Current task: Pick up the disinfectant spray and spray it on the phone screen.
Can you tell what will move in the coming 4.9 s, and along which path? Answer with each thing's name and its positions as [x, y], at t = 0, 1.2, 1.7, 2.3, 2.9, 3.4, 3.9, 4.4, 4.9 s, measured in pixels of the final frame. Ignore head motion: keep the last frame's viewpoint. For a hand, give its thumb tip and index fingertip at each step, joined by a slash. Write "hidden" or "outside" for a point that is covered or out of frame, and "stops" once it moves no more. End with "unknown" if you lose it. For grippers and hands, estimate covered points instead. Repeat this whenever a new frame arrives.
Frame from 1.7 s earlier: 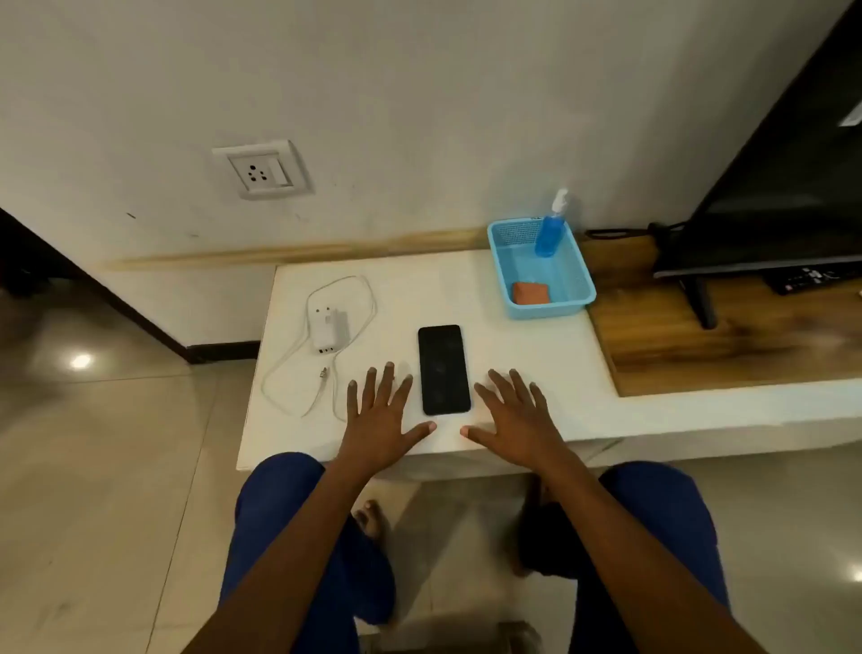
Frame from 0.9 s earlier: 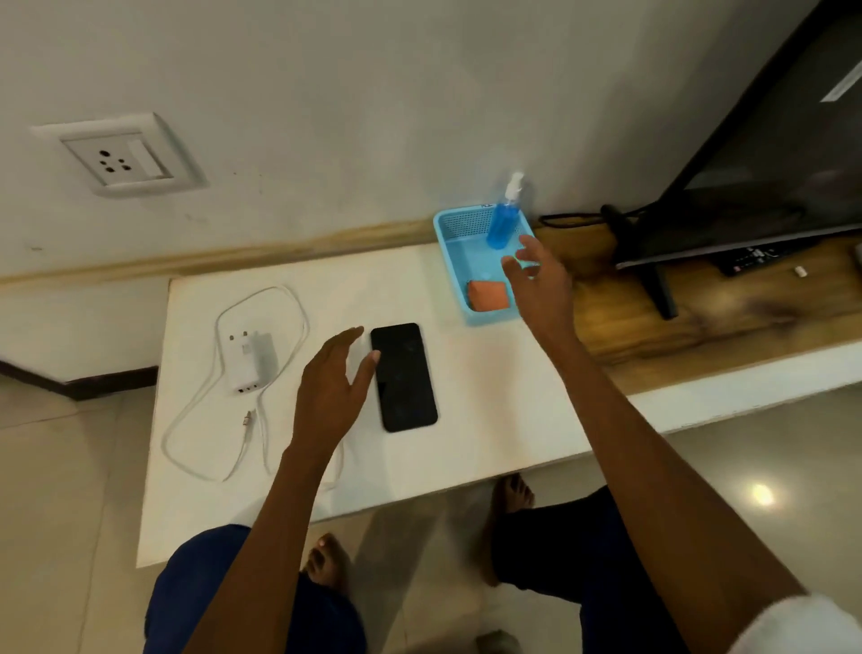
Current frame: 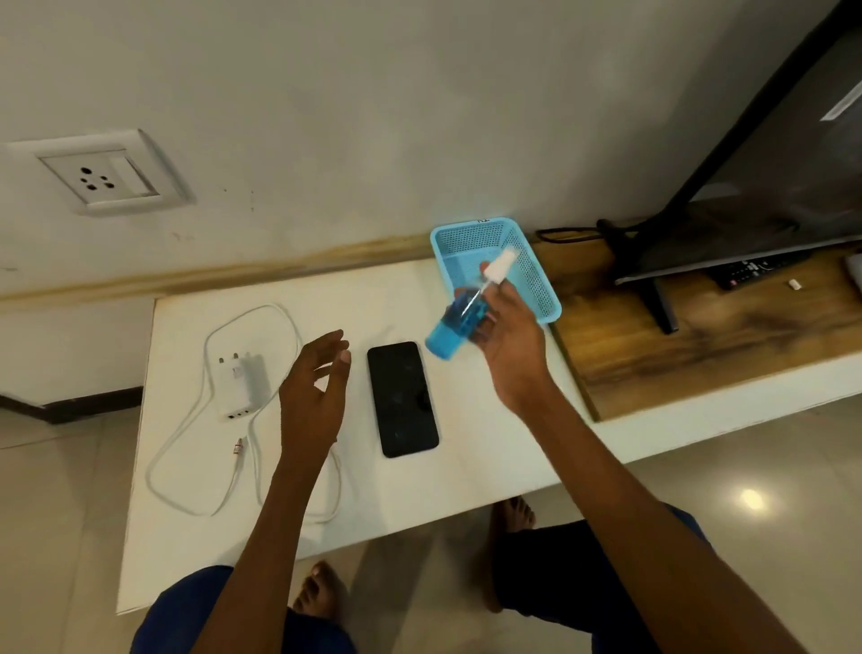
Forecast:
blue spray bottle: [462, 317] [413, 387] [419, 388] [475, 359] [491, 345] [476, 373] [454, 381] [424, 370] [426, 367]
clear bottle cap: [506, 258] [392, 376] [396, 378] [385, 305] hidden hidden hidden hidden hidden
black smartphone: [403, 398] [403, 398] [403, 398] [403, 398] [403, 398] [403, 398] [391, 373] [384, 367] [384, 366]
left hand: [342, 352]/[342, 336] [381, 375]/[390, 363] [391, 377]/[392, 366] [391, 305]/[384, 294] [409, 311]/[382, 288] [454, 449]/[368, 420] [377, 427]/[348, 364] [376, 409]/[335, 363] [375, 409]/[337, 361]
right hand: [488, 285]/[480, 269] [394, 384]/[392, 371] [399, 388]/[398, 360] [448, 341]/[453, 309] [467, 345]/[468, 310] [452, 372]/[448, 328] [437, 380]/[433, 335] [411, 369]/[409, 336] [418, 371]/[417, 337]

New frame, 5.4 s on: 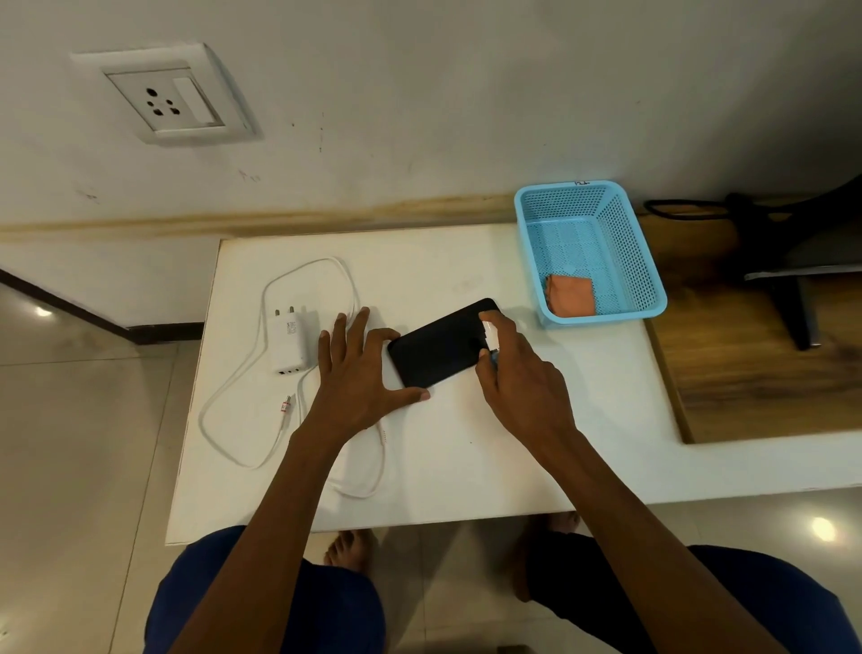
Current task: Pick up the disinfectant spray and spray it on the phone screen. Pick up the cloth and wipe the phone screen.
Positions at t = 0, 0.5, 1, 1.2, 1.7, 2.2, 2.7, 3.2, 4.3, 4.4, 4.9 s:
blue spray bottle: [492, 349] [519, 341] [524, 344] [527, 345] [539, 351] [583, 338] [635, 324] [671, 329] [652, 350] [656, 351] [641, 351]
clear bottle cap: hidden hidden hidden hidden hidden [483, 261] [579, 258] [626, 270] [655, 316] [660, 318] [691, 320]
black smartphone: [443, 344] [450, 344] [450, 344] [450, 344] [461, 343] stops
left hand: [426, 388]/[391, 330] [425, 389]/[392, 330] [425, 389]/[391, 331] [427, 390]/[392, 331] [463, 295]/[455, 269] [494, 258]/[489, 252] [582, 246]/[567, 247] [629, 255]/[626, 268] [510, 356]/[511, 346] [501, 355]/[505, 343] [409, 352]/[415, 330]
right hand: [482, 353]/[488, 315] [508, 343]/[518, 309] [511, 341]/[524, 309] [513, 340]/[525, 303] [510, 363]/[537, 304] [553, 343]/[592, 299] [607, 333]/[624, 284] [638, 337]/[658, 301] [631, 346]/[657, 320] [630, 346]/[660, 316] [584, 304]/[585, 275]

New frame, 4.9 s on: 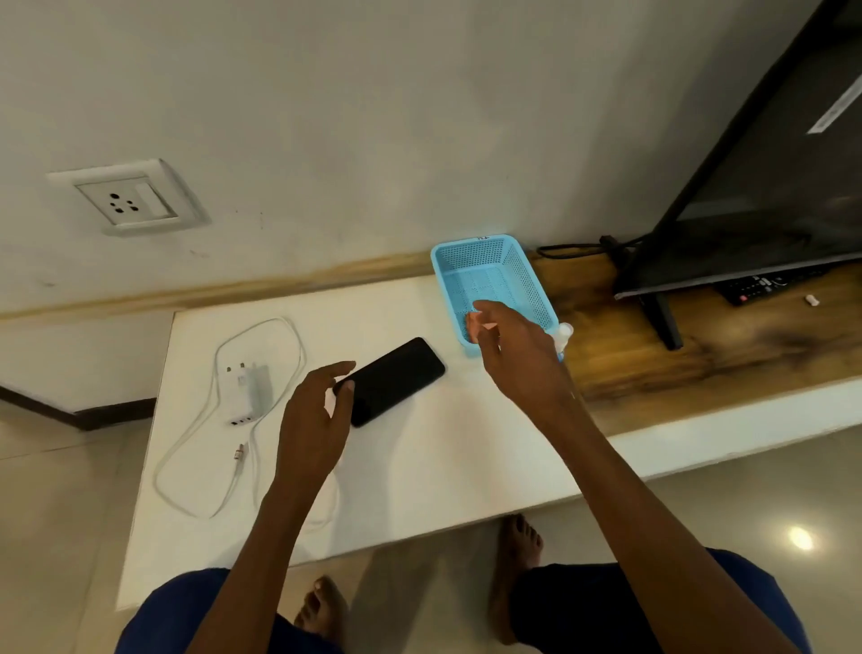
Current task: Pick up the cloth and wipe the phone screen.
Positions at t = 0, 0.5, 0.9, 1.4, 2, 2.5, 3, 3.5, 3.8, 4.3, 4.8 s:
small orange cloth: [475, 324] [477, 327] [440, 293] [387, 350] [374, 381] [382, 374] [344, 376] [376, 353] [354, 376] [422, 345] [405, 379]
left hand: [346, 385]/[351, 366] [335, 384]/[336, 360] [327, 396]/[319, 374] [359, 428]/[321, 376] [364, 424]/[330, 376] [363, 421]/[331, 378] [349, 422]/[328, 378] [366, 419]/[330, 379] stops
right hand: [481, 328]/[480, 306] [469, 317]/[483, 309] [426, 279]/[428, 278] [404, 347]/[391, 336] [372, 428]/[371, 382] [374, 420]/[377, 377] [339, 423]/[335, 384] [361, 393]/[369, 358] [352, 413]/[352, 384] [403, 384]/[417, 342] [394, 429]/[396, 381]

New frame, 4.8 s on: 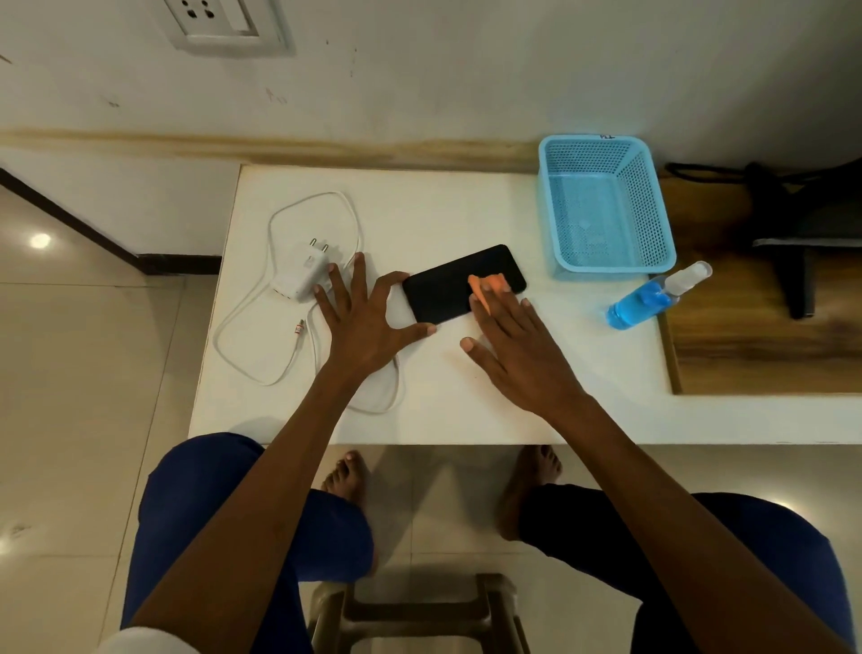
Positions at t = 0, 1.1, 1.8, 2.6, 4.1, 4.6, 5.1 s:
small orange cloth: [488, 289] [479, 242] [500, 258] [494, 263] [504, 279] [479, 247] [485, 244]
right hand: [467, 339]/[475, 289] [450, 287]/[469, 244] [468, 304]/[487, 261] [463, 316]/[482, 267] [491, 323]/[495, 280] [451, 297]/[470, 248] [460, 285]/[473, 248]

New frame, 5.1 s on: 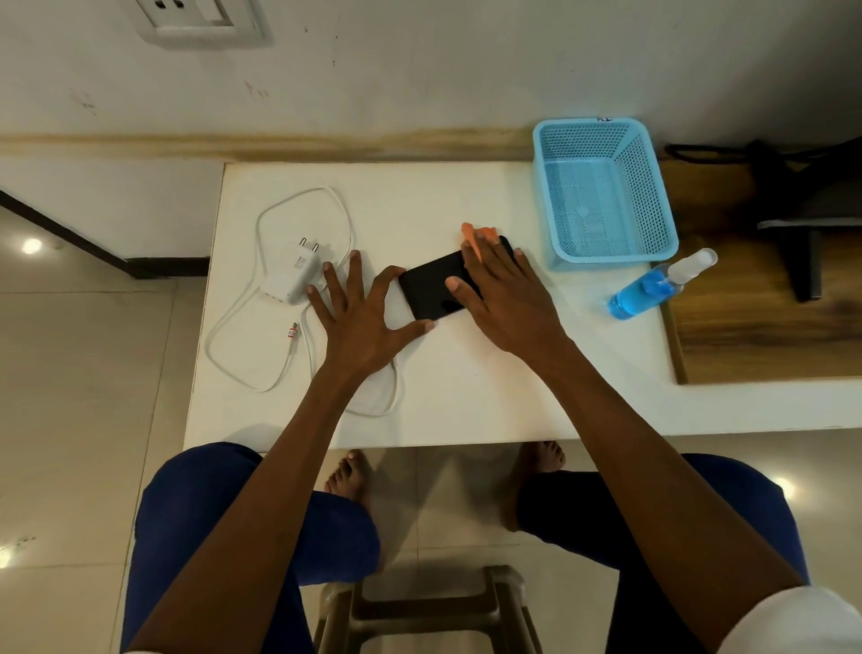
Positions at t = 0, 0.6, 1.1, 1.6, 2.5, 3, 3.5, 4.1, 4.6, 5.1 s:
black smartphone: [453, 279] [459, 279] [459, 278] [453, 279] [458, 279] [454, 276] [473, 294] [490, 297] [460, 294] [440, 299]
small orange cloth: [480, 237] [490, 269] [491, 272] [482, 231] [505, 267] [497, 271] [514, 278] [525, 283] [514, 280] [473, 279]
left hand: [431, 318]/[398, 270] [429, 318]/[397, 269] [429, 318]/[398, 269] [430, 318]/[398, 267] [430, 318]/[397, 268] [436, 323]/[392, 279] [473, 366]/[443, 332] [423, 274]/[476, 203] [421, 307]/[429, 247] [415, 343]/[376, 286]
right hand: [455, 281]/[468, 242] [468, 326]/[480, 271] [467, 320]/[481, 273] [451, 280]/[469, 234] [475, 323]/[495, 270] [479, 325]/[489, 271] [506, 329]/[510, 272] [516, 333]/[520, 275] [506, 328]/[506, 275] [454, 339]/[462, 283]

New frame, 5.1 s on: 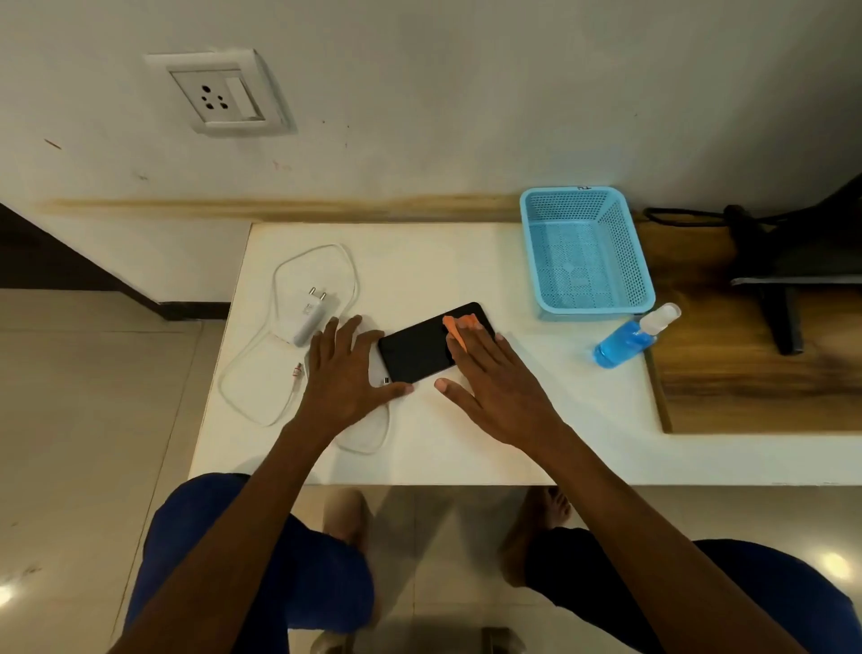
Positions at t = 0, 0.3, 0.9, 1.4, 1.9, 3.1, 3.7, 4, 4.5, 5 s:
small orange cloth: [462, 326] [444, 308] [424, 307] [477, 309] [465, 331] [457, 296] [475, 301] [476, 316] [454, 337] [476, 298]
right hand: [443, 381]/[453, 330] [423, 359]/[436, 310] [413, 353]/[420, 311] [456, 356]/[469, 307] [444, 390]/[456, 337] [435, 344]/[449, 299] [455, 345]/[467, 304] [456, 368]/[466, 317] [448, 387]/[449, 344] [451, 345]/[466, 299]

